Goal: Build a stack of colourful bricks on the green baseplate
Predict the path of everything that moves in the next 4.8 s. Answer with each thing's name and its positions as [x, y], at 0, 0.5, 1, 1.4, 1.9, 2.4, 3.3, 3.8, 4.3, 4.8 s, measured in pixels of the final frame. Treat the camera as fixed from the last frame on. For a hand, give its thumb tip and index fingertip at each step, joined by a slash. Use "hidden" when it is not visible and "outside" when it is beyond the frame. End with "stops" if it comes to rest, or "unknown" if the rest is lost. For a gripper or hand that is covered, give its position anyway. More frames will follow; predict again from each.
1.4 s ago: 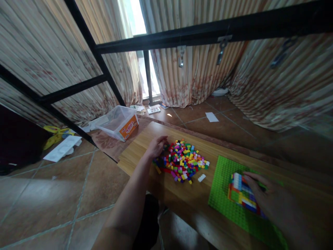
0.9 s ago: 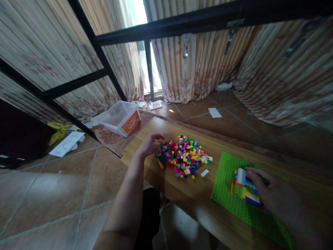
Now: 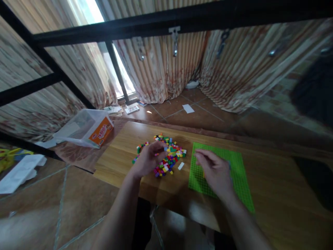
small light blue brick: [165, 149] [186, 156] [184, 155] [183, 155] [181, 155] [182, 154] [174, 152] [174, 150] [170, 149] [177, 152]
left hand: [170, 153]/[169, 151] [189, 160]/[187, 155] [190, 157]/[188, 156] [180, 149]/[179, 151] [183, 155]/[183, 151] [184, 154]/[184, 153] [179, 154]/[177, 149] [176, 150]/[175, 147] [170, 148]/[172, 144] [180, 151]/[180, 148]
right hand: [198, 155]/[194, 152] [193, 154]/[191, 153] [189, 156]/[186, 156] [187, 159]/[183, 162] [187, 152]/[183, 151] [186, 153]/[182, 153] [181, 156]/[177, 151] [182, 155]/[178, 153] [179, 158]/[176, 156] [185, 157]/[181, 150]

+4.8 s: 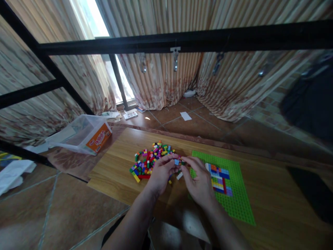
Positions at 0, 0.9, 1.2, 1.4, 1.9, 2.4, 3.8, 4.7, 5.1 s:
small light blue brick: [177, 162] [221, 172] [216, 172] [215, 171] [213, 171] [214, 171] [214, 170] [214, 171] hidden
left hand: [180, 161]/[180, 157] [209, 178]/[206, 168] [210, 179]/[211, 167] [208, 182]/[211, 168] [210, 185]/[211, 170] [206, 182]/[210, 169] [202, 188]/[209, 172] [203, 179]/[203, 162] [205, 183]/[204, 164]
right hand: [184, 167]/[180, 159] [223, 174]/[219, 172] [219, 174]/[215, 172] [218, 174]/[213, 171] [217, 172]/[212, 168] [217, 172]/[211, 171] [217, 172]/[214, 169] [218, 169]/[218, 161] [209, 171]/[211, 163]

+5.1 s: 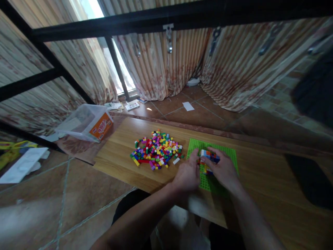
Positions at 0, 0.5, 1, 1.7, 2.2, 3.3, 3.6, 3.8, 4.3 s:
left hand: [198, 167]/[198, 150] [197, 167]/[196, 149] [153, 145]/[155, 139] [156, 141]/[156, 133] [159, 146]/[163, 141] [140, 145]/[144, 144] [130, 152]/[130, 149] [136, 146]/[135, 148] [139, 143]/[141, 143]
right hand: [202, 157]/[206, 149] [203, 158]/[204, 151] [199, 163]/[203, 149] [198, 160]/[201, 151] [198, 158]/[200, 151] [199, 161]/[203, 153] [199, 161]/[202, 153] [199, 161]/[202, 152] [201, 156]/[204, 148]

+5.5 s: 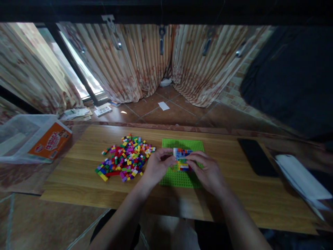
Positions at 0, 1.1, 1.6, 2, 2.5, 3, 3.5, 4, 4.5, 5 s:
small dark blue brick: hidden hidden hidden hidden hidden hidden [164, 155] [184, 158] hidden hidden
left hand: [177, 159]/[175, 153] [177, 155]/[177, 154] [176, 156]/[176, 153] [132, 155]/[141, 150] [132, 160]/[139, 160] [131, 159]/[136, 160] [135, 157]/[138, 158] [165, 164]/[169, 164] [172, 164]/[176, 159] [175, 169]/[180, 161]
right hand: [187, 161]/[183, 161] [182, 157]/[181, 159] [183, 157]/[184, 158] [183, 154]/[184, 155] [165, 162]/[163, 162] [143, 168]/[140, 170] [166, 157]/[165, 156] [186, 159]/[184, 159] [182, 160]/[180, 162] [181, 159]/[180, 162]

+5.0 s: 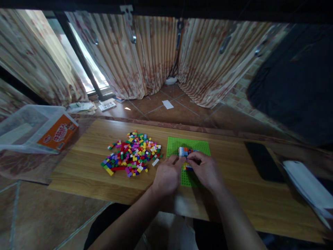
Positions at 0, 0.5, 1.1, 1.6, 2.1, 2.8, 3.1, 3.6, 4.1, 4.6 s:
long red brick: [119, 168] [119, 168] [119, 168] [119, 168] [119, 168] [120, 172] [120, 167] [133, 165] [178, 144] [190, 153]
left hand: [180, 167]/[185, 160] [184, 170]/[186, 161] [141, 141]/[144, 137] [103, 155]/[107, 153] [110, 177]/[110, 163] unknown
right hand: [187, 158]/[186, 161] [186, 160]/[186, 161] [161, 167]/[157, 169] [155, 166]/[153, 166] [150, 167]/[150, 166] [123, 173]/[123, 170] [124, 168]/[124, 165] [133, 165]/[130, 162] [181, 149]/[178, 146] [193, 153]/[191, 152]

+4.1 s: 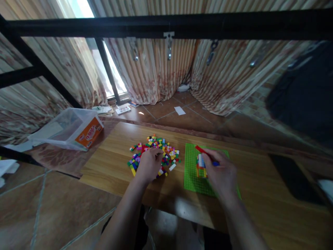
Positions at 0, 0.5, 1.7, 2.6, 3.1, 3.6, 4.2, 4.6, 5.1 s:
long red brick: [201, 150] [211, 160] stops
long light blue brick: hidden hidden hidden hidden hidden [162, 145] [205, 167] [220, 160] [212, 162]
left hand: [161, 156]/[165, 157] [168, 153]/[170, 157] [168, 154]/[171, 156] [165, 143]/[164, 140] [164, 145]/[165, 144] [162, 142]/[163, 141] [209, 162]/[207, 155] [200, 155]/[201, 152] [199, 161]/[204, 158]
right hand: [204, 155]/[201, 152] [214, 161]/[212, 159] [210, 159]/[206, 155] [211, 160]/[207, 157] [211, 161]/[207, 158] [214, 158]/[210, 155] [202, 177]/[202, 157] [217, 166]/[218, 154] [212, 167]/[210, 156]

